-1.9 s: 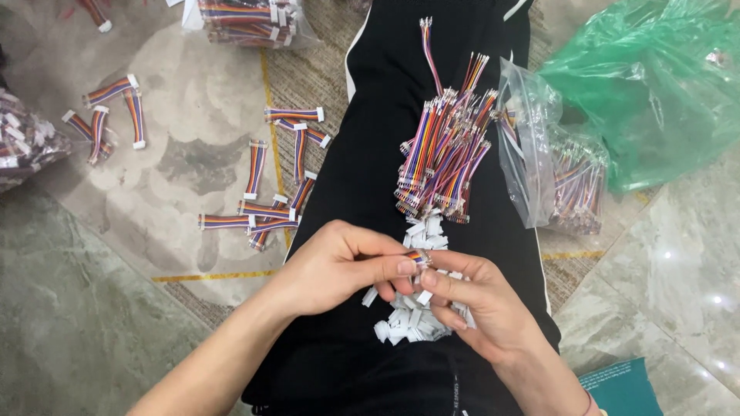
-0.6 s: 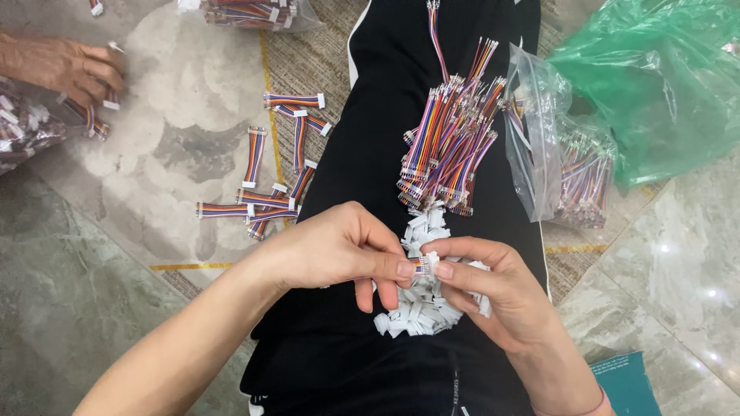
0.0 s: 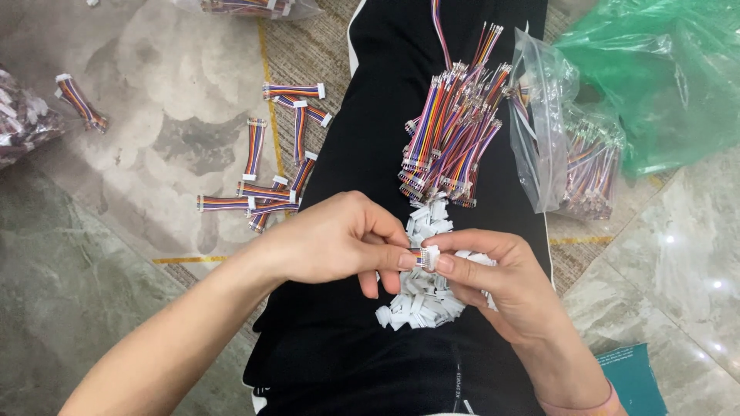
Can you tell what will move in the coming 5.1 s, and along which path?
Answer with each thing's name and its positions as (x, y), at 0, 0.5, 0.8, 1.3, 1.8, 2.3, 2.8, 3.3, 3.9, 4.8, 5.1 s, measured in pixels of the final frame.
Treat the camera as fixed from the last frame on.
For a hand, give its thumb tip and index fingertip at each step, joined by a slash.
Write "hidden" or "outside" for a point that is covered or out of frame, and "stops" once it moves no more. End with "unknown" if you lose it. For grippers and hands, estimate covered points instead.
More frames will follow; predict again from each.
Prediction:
multicolored ribbon cable: (414, 258) (414, 247) (419, 248) (421, 257) (417, 254) (408, 244) (346, 221) (282, 198) stops
multicolored ribbon cable: hidden hidden hidden hidden hidden hidden hidden hidden (473, 158) (418, 270) (410, 233)
handful of white plastic connectors: (481, 272) (469, 257) (476, 257) (474, 259) (471, 261) (461, 255) (487, 262) (476, 248) (468, 253) (484, 246) (489, 244)
white plastic connector: (431, 258) (427, 247) (435, 247) (435, 251) (432, 252) (422, 244) (366, 214) (308, 183) stops
left hand: (410, 267)/(405, 279) (407, 259)/(397, 277) (415, 267)/(410, 280) (416, 256)/(409, 274) (404, 264)/(389, 280) (399, 251)/(385, 276) (302, 150)/(300, 140) (444, 169)/(415, 159) (434, 202)/(426, 235) (448, 255)/(458, 258) (432, 220)/(445, 223)
right hand: (445, 264)/(430, 248) (434, 257)/(428, 246) (440, 256)/(434, 245) (441, 260)/(431, 248) (436, 262)/(430, 250) (425, 253)/(419, 242) (472, 204)/(445, 203) (468, 193)/(449, 182) (451, 195)/(425, 202) (447, 204)/(437, 202) (483, 183)/(448, 170)

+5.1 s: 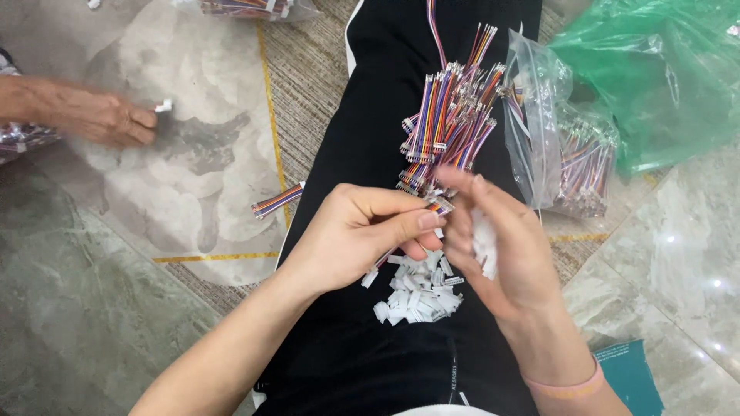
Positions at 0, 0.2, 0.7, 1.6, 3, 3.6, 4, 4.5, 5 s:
multicolored ribbon cable: (407, 235) (427, 224) (422, 235) (391, 251) (413, 239) (385, 255) (407, 248) (407, 247) (416, 229)
handful of white plastic connectors: (484, 245) (473, 249) (472, 276) (479, 258) (470, 243) (474, 245) (470, 242) (463, 243) (471, 238)
white plastic connector: hidden hidden (443, 227) (431, 240) (429, 237) (434, 237) (430, 237) (425, 236) (432, 228)
left hand: (428, 222)/(441, 224) (420, 232)/(435, 236) (418, 244)/(429, 250) (413, 250)/(414, 263) (410, 251)/(407, 263) (413, 240)/(408, 258) (413, 233)/(407, 251) (408, 233)/(400, 252) (410, 227)/(394, 228)
right hand: (478, 185)/(443, 173) (461, 220)/(434, 185) (445, 235)/(425, 222) (447, 248)/(428, 230) (435, 244)/(429, 236) (443, 244)/(432, 231) (437, 244)/(429, 234) (428, 244)/(426, 238) (439, 236)/(436, 223)

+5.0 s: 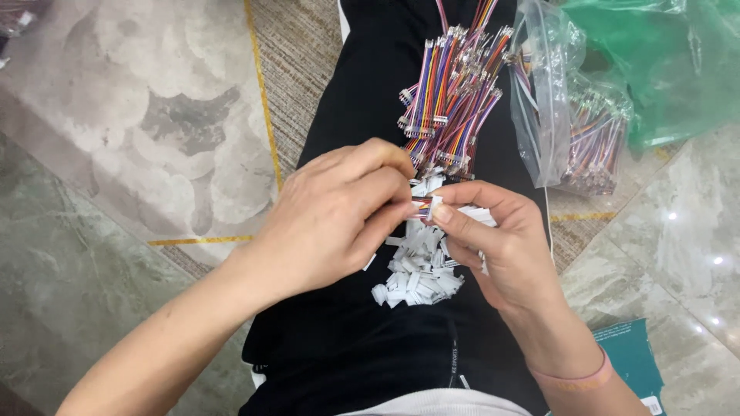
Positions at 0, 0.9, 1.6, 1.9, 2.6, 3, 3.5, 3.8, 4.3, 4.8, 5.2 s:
multicolored ribbon cable: (417, 208) (433, 206) (428, 206) (425, 205) (412, 198) (343, 149) (261, 168) stops
multicolored ribbon cable: hidden hidden hidden hidden hidden hidden hidden (458, 125) (421, 140) (402, 195) (413, 230)
handful of white plastic connectors: (478, 217) (473, 213) (472, 214) (470, 213) (472, 210) (481, 204) (484, 219) (462, 228) (466, 204) (473, 210) (479, 216)
white plastic connector: (436, 207) (433, 204) (429, 207) (427, 205) (429, 200) (367, 144) hidden hidden hidden hidden hidden
left hand: (411, 206)/(393, 208) (415, 211)/(412, 215) (406, 209)/(407, 213) (404, 208)/(408, 213) (405, 206)/(396, 214) (349, 158)/(352, 152) (421, 115)/(404, 119) (409, 165)/(405, 174) (424, 190)/(438, 185) (418, 166)/(438, 160) (441, 214)/(452, 215)
right hand: (443, 216)/(440, 201) (439, 212)/(432, 203) (428, 212)/(426, 202) (427, 211)/(426, 198) (436, 211)/(434, 196) (452, 191)/(440, 176) (473, 162)/(450, 157) (428, 162)/(412, 164) (421, 202)/(420, 200) (467, 191)/(450, 188) (464, 185)/(444, 178)

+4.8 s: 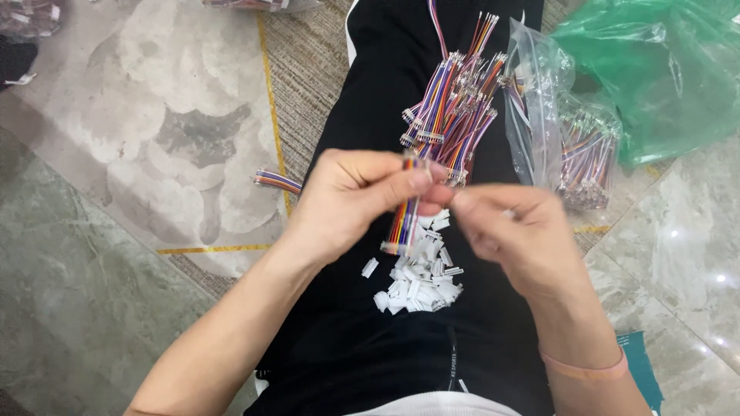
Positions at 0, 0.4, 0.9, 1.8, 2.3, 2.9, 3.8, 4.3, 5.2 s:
multicolored ribbon cable: (406, 208) (416, 240) (390, 230) (423, 227) (418, 231) (417, 231) (412, 229) (409, 229) (411, 221)
handful of white plastic connectors: (471, 223) (477, 228) (485, 234) (469, 263) (481, 249) (482, 251) (477, 250) (472, 243) (467, 224)
left hand: (421, 182)/(439, 177) (442, 225)/(452, 227) (418, 203)/(430, 204) (417, 237)/(431, 242) (409, 243)/(408, 257) (412, 242)/(409, 258) (407, 240)/(402, 258) (403, 241)/(394, 257) (400, 237)/(400, 249)
right hand: (466, 205)/(450, 203) (463, 199)/(445, 193) (468, 180)/(444, 174) (438, 217)/(422, 212) (447, 236)/(432, 218) (449, 236)/(434, 222) (444, 234)/(430, 220) (437, 234)/(427, 222) (431, 225)/(426, 208)

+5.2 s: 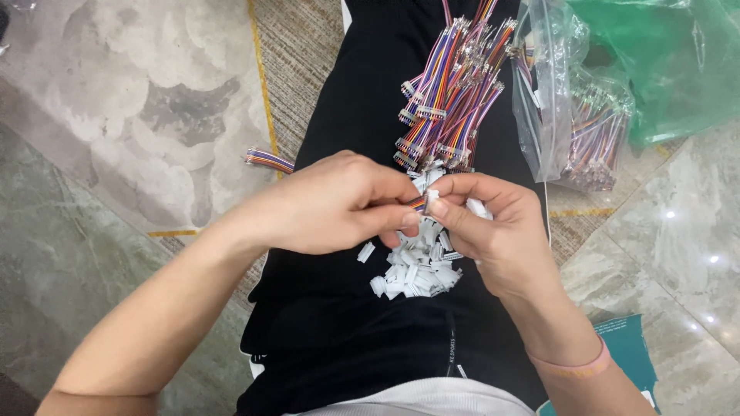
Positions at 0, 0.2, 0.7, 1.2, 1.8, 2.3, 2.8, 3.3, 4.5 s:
multicolored ribbon cable: (417, 205) (412, 211) (411, 213) (410, 207) (409, 212) (420, 192) (416, 192) (416, 193) (285, 168)
handful of white plastic connectors: (478, 209) (476, 217) (476, 216) (468, 214) (467, 220) (476, 223) (464, 216) (461, 218) (479, 224)
left hand: (406, 223)/(406, 235) (398, 219)/(393, 237) (401, 220)/(397, 241) (400, 212)/(389, 235) (399, 210)/(384, 223) (407, 201)/(401, 202) (407, 200)/(406, 204) (401, 207)/(396, 213) (413, 99)/(395, 109)
right hand: (439, 209)/(434, 191) (435, 220)/(430, 205) (439, 217)/(431, 202) (429, 214)/(424, 196) (426, 220)/(421, 202) (444, 204)/(441, 190) (432, 204)/(429, 190) (434, 203)/(428, 188) (471, 161)/(447, 163)

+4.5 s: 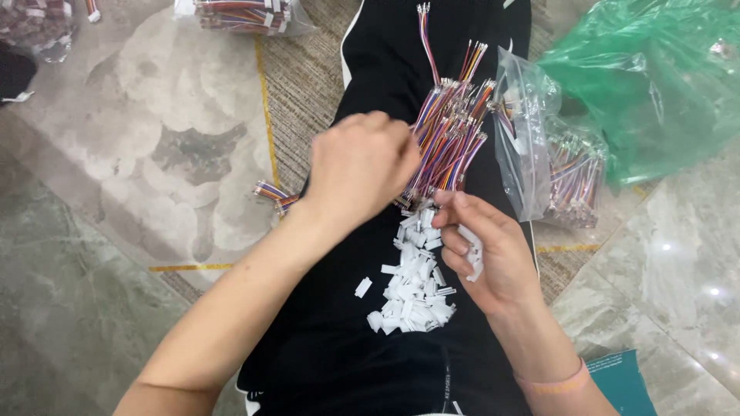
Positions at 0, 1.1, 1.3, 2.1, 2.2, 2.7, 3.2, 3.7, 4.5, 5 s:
multicolored ribbon cable: hidden (399, 231) (412, 270) (426, 244) (423, 240) (426, 254) (431, 260) (426, 266) (421, 262) (419, 261)
handful of white plastic connectors: (472, 252) (479, 256) (481, 238) (455, 257) (456, 260) (463, 255) (462, 286) (465, 264) (469, 262) (472, 261)
white plastic connector: hidden hidden hidden hidden hidden (430, 235) (442, 257) (432, 262) stops
left hand: (411, 143)/(395, 150) (407, 204)/(427, 207) (431, 251)/(441, 265) (422, 256)/(434, 261) (420, 249)/(433, 259) (419, 263)/(431, 270) (421, 269)/(436, 271) (417, 273)/(425, 282) (415, 268)/(412, 279) (413, 270)/(412, 279)
right hand: (463, 196)/(441, 197) (441, 255)/(428, 252) (437, 232)/(426, 219) (450, 234)/(423, 199) (447, 232)/(426, 203) (445, 241)/(429, 225) (443, 266)/(421, 250) (439, 271)/(426, 260) (446, 270)/(432, 254) (443, 270)/(434, 255)

